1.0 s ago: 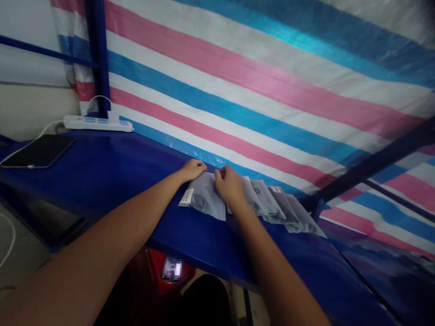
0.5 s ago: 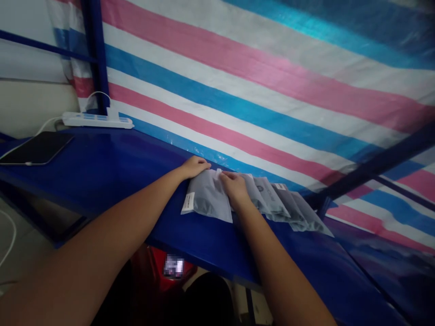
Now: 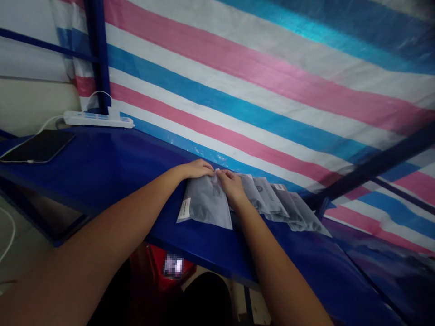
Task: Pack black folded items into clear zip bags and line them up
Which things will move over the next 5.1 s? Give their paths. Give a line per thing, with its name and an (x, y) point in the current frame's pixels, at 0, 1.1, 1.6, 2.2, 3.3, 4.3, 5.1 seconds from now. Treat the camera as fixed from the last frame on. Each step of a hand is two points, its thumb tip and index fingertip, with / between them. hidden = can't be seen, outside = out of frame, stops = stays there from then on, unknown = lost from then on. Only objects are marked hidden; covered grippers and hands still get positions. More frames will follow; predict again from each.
frosted zip bag with white label: (207, 200) (207, 192) (202, 181) (202, 180) (206, 187) (207, 193) (212, 187)
black folded fabric item: (207, 202) (208, 194) (203, 182) (203, 182) (205, 189) (207, 195) (212, 189)
left hand: (214, 174)/(216, 176) (209, 165)/(208, 167) (198, 156)/(197, 157) (198, 156)/(197, 158) (208, 163)/(205, 169) (210, 154)/(210, 163) (210, 156)/(207, 162)
right hand: (217, 170)/(217, 175) (218, 172)/(220, 180) (224, 184)/(230, 189) (223, 176)/(224, 178) (222, 180)/(215, 174) (208, 178)/(210, 179) (216, 173)/(215, 175)

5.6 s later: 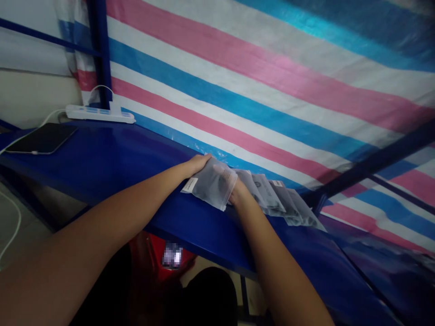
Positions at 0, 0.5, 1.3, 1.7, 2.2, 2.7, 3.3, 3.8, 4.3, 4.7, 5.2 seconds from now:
frosted zip bag with white label: (212, 184) (210, 175) (193, 177) (193, 180) (186, 172) stops
black folded fabric item: (212, 185) (218, 177) (231, 172) (226, 174) (228, 167) (230, 162) (229, 162) (228, 164) (234, 169) (230, 170) (226, 171)
left hand: (212, 155)/(212, 163) (202, 148)/(204, 157) (202, 160)/(200, 149) (209, 169)/(206, 163) (231, 170)/(226, 159) (229, 173)/(226, 158) (229, 170)/(227, 154) (227, 172)/(228, 156) (214, 167)/(205, 162) (212, 178)/(201, 172) (209, 174)/(205, 173)
right hand: (214, 167)/(213, 165) (218, 166)/(219, 167) (243, 160)/(238, 161) (234, 162)/(232, 163) (233, 157)/(235, 155) (225, 160)/(237, 152) (225, 158)/(224, 155) (222, 160)/(219, 156) (239, 157)/(238, 160) (234, 158)/(235, 160) (231, 159)/(229, 162)

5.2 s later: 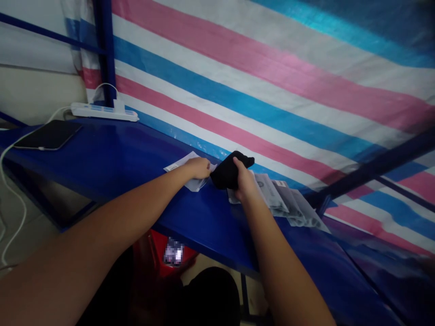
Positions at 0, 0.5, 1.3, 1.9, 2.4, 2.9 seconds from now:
frosted zip bag with white label: (190, 171) (194, 167) (198, 155) (210, 148) (214, 156) (229, 156)
black folded fabric item: (229, 170) (221, 177) (220, 177) (218, 182) (217, 184) (224, 175)
left hand: (211, 173)/(208, 172) (212, 161)/(211, 164) (215, 152)/(215, 155) (230, 156)/(231, 156) (228, 164)/(232, 166) (216, 171)/(222, 166)
right hand: (234, 158)/(232, 161) (222, 164)/(219, 167) (221, 166)/(218, 166) (219, 167)/(215, 164) (218, 167)/(221, 161) (229, 162)/(236, 156)

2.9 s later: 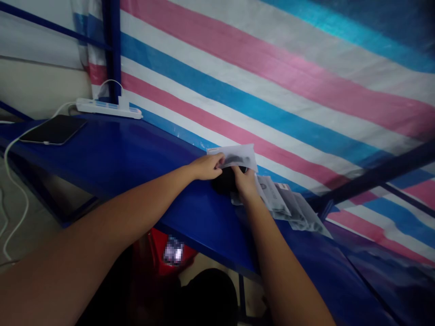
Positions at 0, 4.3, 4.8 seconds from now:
frosted zip bag with white label: (233, 158) (250, 167) (247, 164)
black folded fabric item: (226, 176) hidden (244, 165)
left hand: (218, 171)/(225, 167) (241, 187)/(248, 184) (251, 181)/(262, 173)

